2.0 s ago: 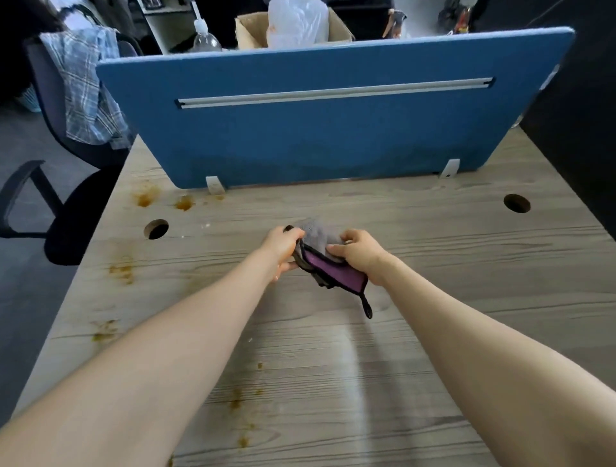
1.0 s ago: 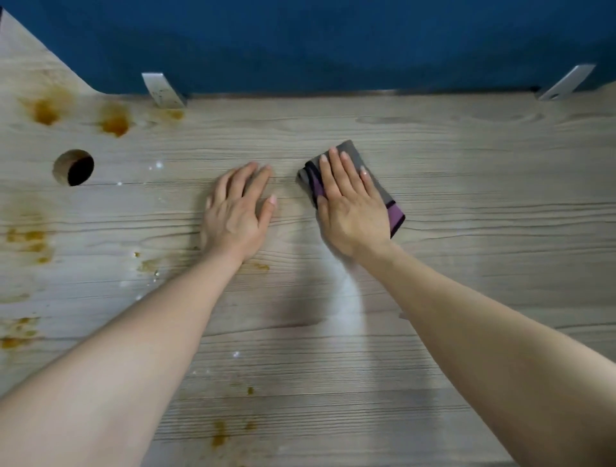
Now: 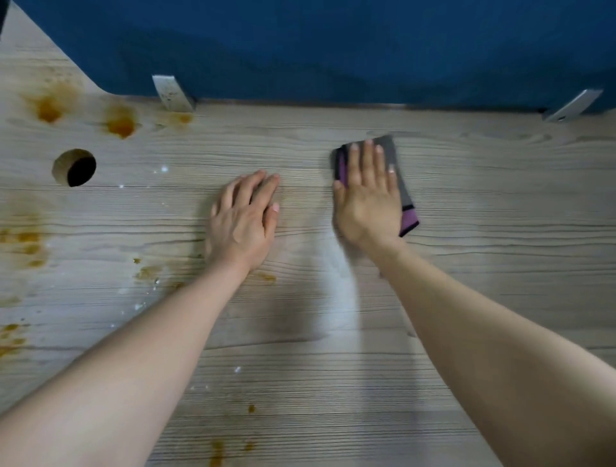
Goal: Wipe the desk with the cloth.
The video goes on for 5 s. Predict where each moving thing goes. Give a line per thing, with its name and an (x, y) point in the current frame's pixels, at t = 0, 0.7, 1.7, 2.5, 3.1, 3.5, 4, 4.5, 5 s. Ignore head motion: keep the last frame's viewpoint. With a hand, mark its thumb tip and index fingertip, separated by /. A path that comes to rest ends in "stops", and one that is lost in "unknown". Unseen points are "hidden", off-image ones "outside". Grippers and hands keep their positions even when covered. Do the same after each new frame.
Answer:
gray and purple cleaning cloth: (373, 185) (336, 192) (271, 174) (284, 151) (323, 179) (282, 200) (259, 216) (253, 209) (273, 183)
left hand: (273, 202)/(272, 176) (272, 204)/(271, 178) (212, 214)/(211, 187) (210, 213)/(209, 186) (209, 211)/(209, 185) (210, 210)/(209, 188) (208, 218)/(212, 192) (140, 220)/(144, 192) (141, 221)/(143, 195)
right hand: (339, 176)/(359, 141) (305, 198)/(310, 159) (237, 176)/(246, 136) (257, 153)/(256, 115) (294, 179)/(301, 141) (254, 210)/(253, 169) (226, 220)/(234, 179) (228, 200)/(241, 167) (249, 170)/(262, 136)

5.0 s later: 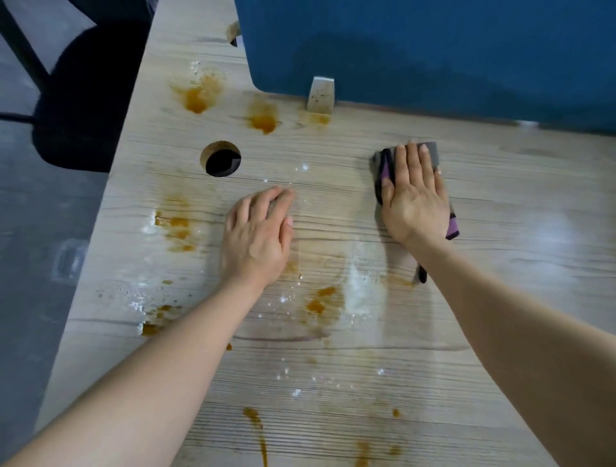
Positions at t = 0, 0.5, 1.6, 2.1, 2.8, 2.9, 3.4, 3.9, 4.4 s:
gray and purple cleaning cloth: (412, 190) (389, 161) (365, 145) (391, 147) (382, 143) (374, 140) (361, 139) (357, 149) (360, 148)
left hand: (285, 216)/(285, 191) (284, 216)/(285, 190) (284, 216)/(285, 191) (284, 217)/(284, 192) (284, 216)/(286, 191) (283, 217)/(285, 192) (285, 217)/(285, 192) (287, 218)/(286, 192) (272, 184)/(273, 162)
right hand: (392, 175)/(405, 143) (367, 152)/(380, 120) (339, 140)/(344, 106) (369, 141)/(372, 108) (380, 125)/(372, 114) (369, 126)/(359, 115) (354, 132)/(342, 111) (342, 142)/(338, 116) (347, 142)/(340, 113)

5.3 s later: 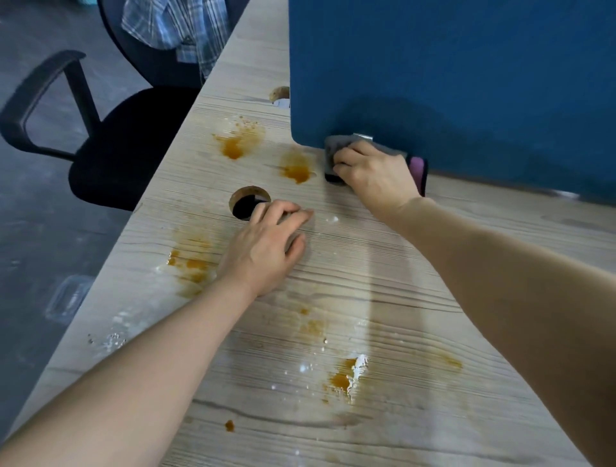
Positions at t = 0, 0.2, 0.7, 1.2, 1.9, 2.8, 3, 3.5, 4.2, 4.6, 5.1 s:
gray and purple cleaning cloth: (375, 164) (402, 168) (372, 160) (363, 159) (390, 192) (415, 194) (411, 194) (420, 189) (400, 196) (355, 176) (344, 177)
right hand: (350, 173)/(346, 177) (378, 183)/(377, 190) (340, 175)/(328, 168) (363, 169)/(347, 161) (394, 175)/(385, 146) (385, 185)/(375, 165) (369, 197)/(377, 164) (393, 175)/(385, 166) (373, 198)/(357, 177) (333, 158)/(327, 150) (337, 168)/(335, 155)

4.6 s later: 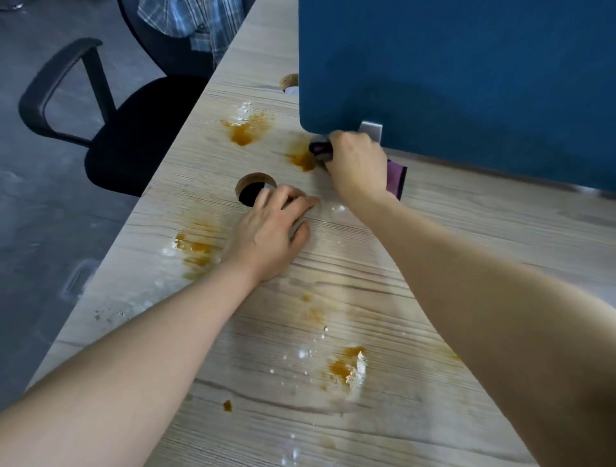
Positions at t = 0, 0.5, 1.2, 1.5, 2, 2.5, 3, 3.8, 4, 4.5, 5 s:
gray and purple cleaning cloth: (364, 166) (352, 167) (351, 173) (312, 160) (285, 154) (335, 172) (348, 167) (332, 159) (325, 157) (337, 157) (328, 162)
left hand: (308, 221)/(315, 198) (306, 220)/(315, 200) (232, 175)/(239, 160) (234, 175)/(240, 165) (235, 176)/(239, 167) (235, 175)/(239, 165) (236, 178)/(239, 167) (237, 178)/(240, 167) (237, 179)/(239, 168) (233, 174)/(239, 168) (231, 175)/(239, 167)
right hand: (342, 147)/(336, 138) (345, 157)/(344, 144) (346, 161)/(347, 140) (297, 155)/(303, 139) (269, 153)/(272, 133) (290, 165)/(302, 137) (323, 145)/(324, 142) (323, 160)/(316, 152) (308, 159)/(305, 156) (324, 143)/(325, 134) (299, 155)/(311, 139)

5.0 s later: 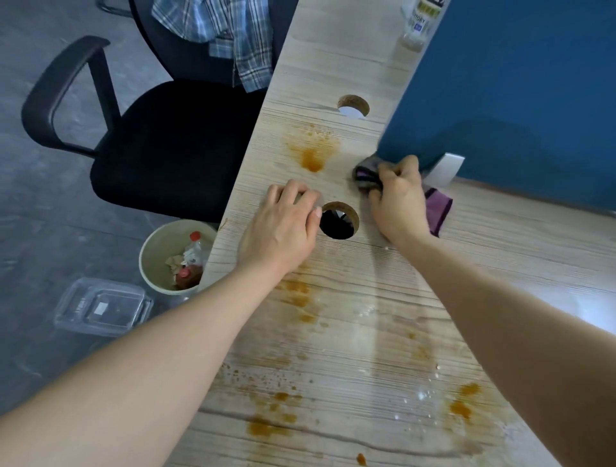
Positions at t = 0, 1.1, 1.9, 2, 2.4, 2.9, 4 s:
gray and purple cleaning cloth: (404, 191) (312, 153) (312, 123) (278, 131) (276, 137) (287, 156) (294, 169)
left hand: (315, 206)/(315, 195) (259, 185)/(263, 162) (258, 184)/(264, 160) (258, 186)/(264, 161) (258, 186)/(263, 160) (255, 190)/(246, 164) (234, 216)/(234, 180)
right hand: (376, 183)/(383, 165) (293, 153)/(294, 118) (290, 118)/(285, 91) (262, 135)/(248, 109) (255, 138)/(241, 111) (267, 161)/(254, 131) (269, 170)/(266, 137)

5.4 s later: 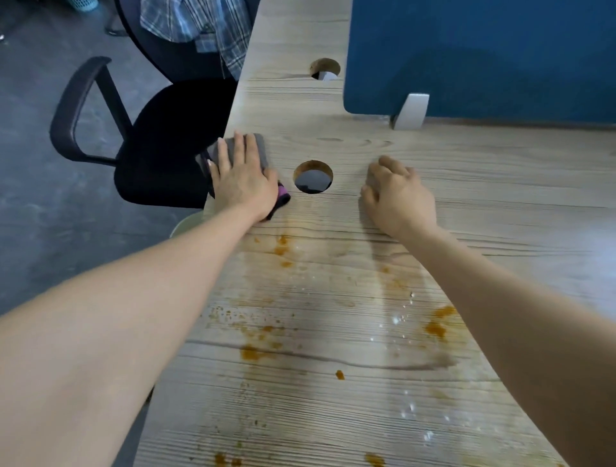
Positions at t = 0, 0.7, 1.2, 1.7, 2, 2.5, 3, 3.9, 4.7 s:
gray and purple cleaning cloth: (243, 175) (319, 186) (325, 199) (373, 203) (352, 190) (369, 197) (389, 204) (544, 265) (477, 259)
left hand: (264, 162)/(244, 131) (338, 179)/(342, 144) (340, 195)/(351, 161) (402, 199)/(399, 158) (377, 177)/(366, 142) (393, 191)/(393, 154) (416, 194)/(408, 156) (582, 276)/(595, 228) (504, 262)/(503, 214)
right hand: (370, 180)/(374, 169) (369, 184)/(372, 165) (381, 181)/(375, 167) (454, 179)/(456, 170) (483, 205)/(475, 197) (499, 222)/(490, 217) (506, 220)/(489, 220) outside outside

